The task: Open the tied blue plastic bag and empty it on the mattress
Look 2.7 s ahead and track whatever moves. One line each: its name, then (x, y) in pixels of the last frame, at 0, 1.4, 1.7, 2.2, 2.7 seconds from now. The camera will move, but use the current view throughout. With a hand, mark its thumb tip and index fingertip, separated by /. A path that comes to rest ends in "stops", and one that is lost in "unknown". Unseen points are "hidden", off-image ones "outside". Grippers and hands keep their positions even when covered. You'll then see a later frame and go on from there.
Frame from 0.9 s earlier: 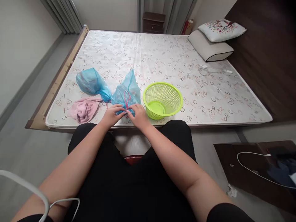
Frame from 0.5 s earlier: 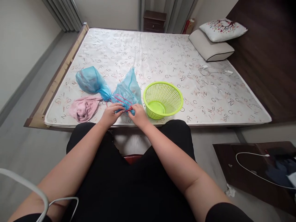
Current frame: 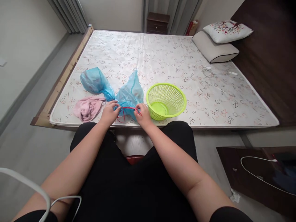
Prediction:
blue plastic drawstring bag: (130, 96) (126, 103) (125, 105) (124, 104) (129, 105)
left hand: (120, 107)/(120, 108) (89, 95)/(91, 97) (103, 102)/(99, 95) (133, 122)/(135, 124) unknown
right hand: (136, 110)/(136, 110) (138, 114)/(136, 113) (130, 114)/(133, 113) (135, 104)/(137, 107) (133, 104)/(133, 106)

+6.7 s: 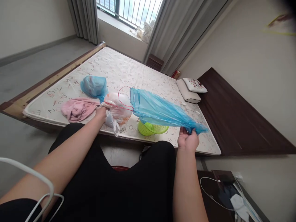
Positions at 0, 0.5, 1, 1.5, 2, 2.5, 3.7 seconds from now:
blue plastic drawstring bag: (162, 112) (210, 129) (144, 138) (130, 128) (133, 116) (134, 115) (138, 121)
blue plastic drawstring bag: (94, 86) (94, 86) (94, 86) (94, 86) (94, 86) (94, 86) (107, 117)
right hand: (194, 128)/(196, 126) (275, 144)/(269, 129) (150, 151)/(145, 150) (119, 150)/(119, 152) (135, 134)/(138, 128) (133, 129)/(133, 125) (127, 124)/(126, 127)

